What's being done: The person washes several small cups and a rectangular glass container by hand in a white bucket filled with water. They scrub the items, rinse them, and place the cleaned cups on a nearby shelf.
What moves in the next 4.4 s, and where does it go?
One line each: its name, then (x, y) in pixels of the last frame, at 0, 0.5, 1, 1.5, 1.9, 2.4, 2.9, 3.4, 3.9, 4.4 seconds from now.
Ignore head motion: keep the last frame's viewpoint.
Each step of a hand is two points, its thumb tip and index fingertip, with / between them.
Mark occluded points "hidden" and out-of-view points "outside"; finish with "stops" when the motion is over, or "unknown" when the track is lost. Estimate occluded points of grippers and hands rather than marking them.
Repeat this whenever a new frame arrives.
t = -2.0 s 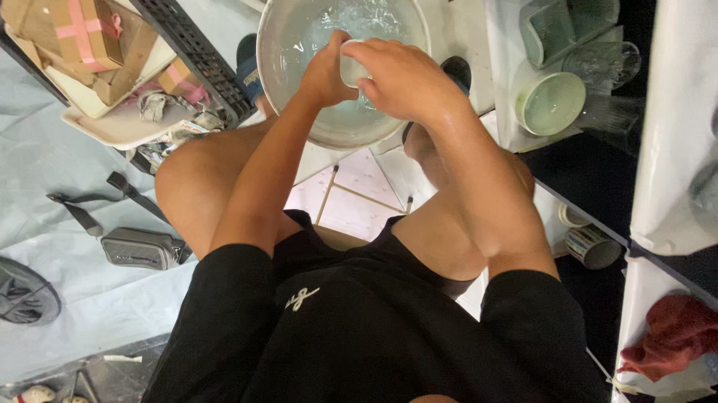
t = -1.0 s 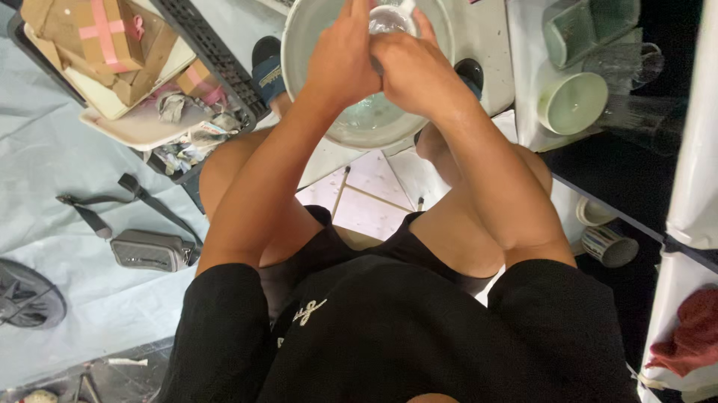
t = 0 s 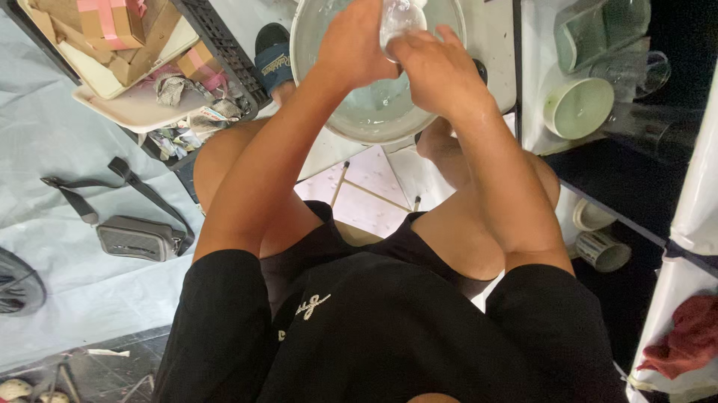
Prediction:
small white mug with handle: (402, 27) (399, 28) (403, 28) (407, 33) (403, 42) (402, 43) (411, 34) (408, 33) (405, 30) (402, 35)
left hand: (396, 63)/(386, 1) (391, 64)/outside (396, 62)/(393, 2) (395, 64)/(396, 10) (388, 79)/(393, 12) (393, 76)/(391, 13) (397, 69)/(398, 16) (397, 62)/(397, 13) (396, 62)/outside (390, 70)/(396, 4)
right hand: (425, 72)/(394, 54) (417, 82)/(390, 67) (411, 91)/(385, 69) (412, 83)/(382, 37) (419, 72)/(392, 37) (429, 90)/(390, 69) (423, 84)/(392, 60) (419, 87)/(382, 44) (410, 69)/(384, 26) (414, 59)/(386, 29)

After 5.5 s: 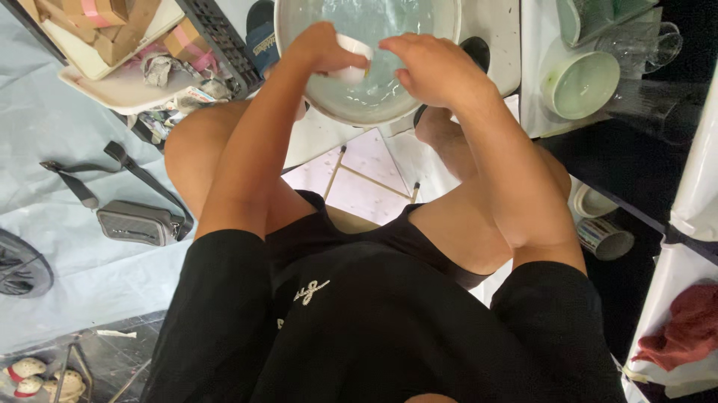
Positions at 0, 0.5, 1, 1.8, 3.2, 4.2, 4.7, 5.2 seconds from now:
small white mug with handle: (350, 58) (357, 27) (351, 18) (359, 29) (399, 36) (666, 24) outside outside
left hand: (363, 67)/(333, 51) (373, 27)/(348, 34) (360, 20)/(346, 17) (363, 44)/(356, 40) (396, 85)/(393, 61) unknown
right hand: (402, 74)/(380, 41) (406, 68)/(388, 30) (401, 65)/(384, 29) (405, 69)/(391, 26) (432, 65)/outside (641, 96)/(626, 62) (688, 46)/(649, 28) (682, 19)/outside

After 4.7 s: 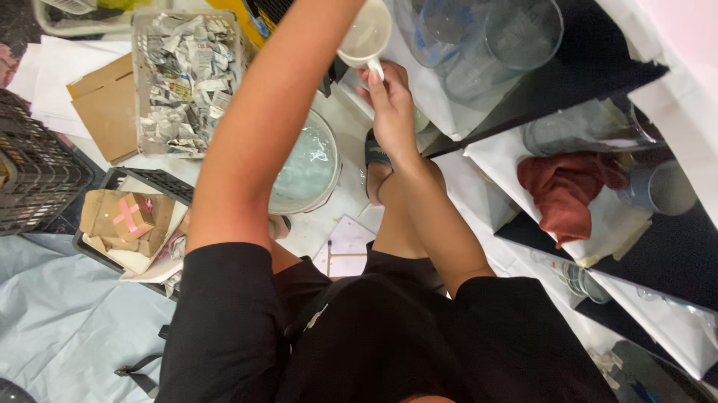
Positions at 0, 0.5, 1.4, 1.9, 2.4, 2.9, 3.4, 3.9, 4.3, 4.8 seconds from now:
small white mug with handle: (363, 31) (382, 14) hidden hidden hidden hidden hidden hidden hidden hidden
pale green round cup: (418, 119) (418, 119) (418, 119) (418, 119) (400, 120) (278, 178) (273, 183) (289, 136) (291, 142) (290, 147)
right hand: (376, 71)/(363, 75) (366, 64)/(360, 49) (345, 78)/(374, 43) (385, 139)/(383, 131) (383, 139)/(383, 135) (297, 223)/(293, 217) (280, 173)/(280, 153) (297, 132)/(289, 114) (301, 140)/(290, 124) (295, 148)/(295, 137)

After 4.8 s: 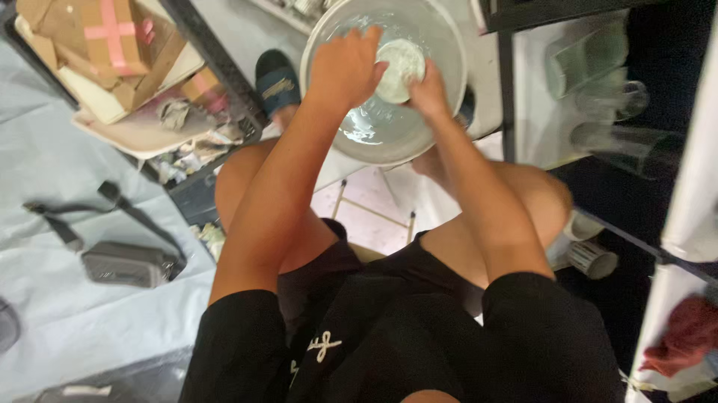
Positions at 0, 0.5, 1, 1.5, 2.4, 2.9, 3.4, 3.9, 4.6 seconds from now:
pale green round cup: (398, 71) (387, 79) (385, 77) (389, 71) (383, 90) (383, 89) (392, 79) (398, 85) (403, 80)
left hand: (381, 69)/(370, 36) (358, 72)/(369, 50) (358, 78)/(372, 43) (362, 73)/(375, 43) (362, 83)/(364, 70) (363, 67)/(366, 54) (375, 66)/(366, 59) (382, 62)/(375, 54) (381, 62)/(377, 53)
right hand: (406, 78)/(409, 61) (400, 91)/(402, 66) (400, 76)/(392, 52) (402, 78)/(402, 46) (390, 89)/(394, 69) (394, 85)/(390, 73) (408, 69)/(403, 61) (411, 76)/(411, 63) (422, 75)/(415, 59)

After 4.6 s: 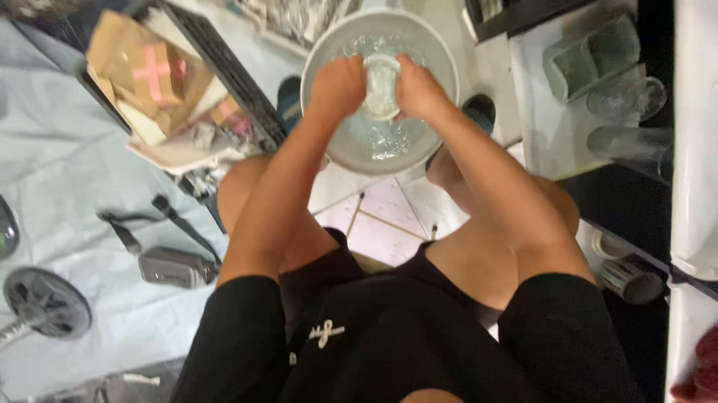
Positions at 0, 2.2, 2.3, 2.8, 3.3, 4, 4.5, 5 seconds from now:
pale green round cup: (380, 87) (394, 92) (390, 95) (383, 88) (376, 89) (374, 88) (372, 90) (372, 83)
right hand: (398, 82)/(392, 66) (402, 94)/(408, 79) (395, 94)/(398, 73) (388, 86)/(394, 62) (390, 93)/(397, 57) (390, 79)/(392, 67) (390, 84)/(389, 67) (387, 78)/(386, 51)

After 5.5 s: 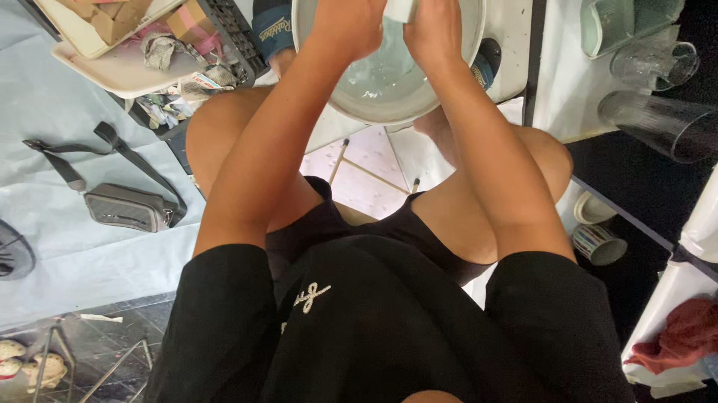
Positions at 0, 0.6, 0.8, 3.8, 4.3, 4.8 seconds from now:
pale green round cup: (398, 10) (404, 57) (397, 53) (391, 38) (386, 35) (399, 40)
right hand: (414, 17)/outside (419, 54)/(417, 38) (413, 54)/(400, 41) (405, 35)/(409, 15) (397, 31)/(390, 23) (422, 16)/(432, 13)

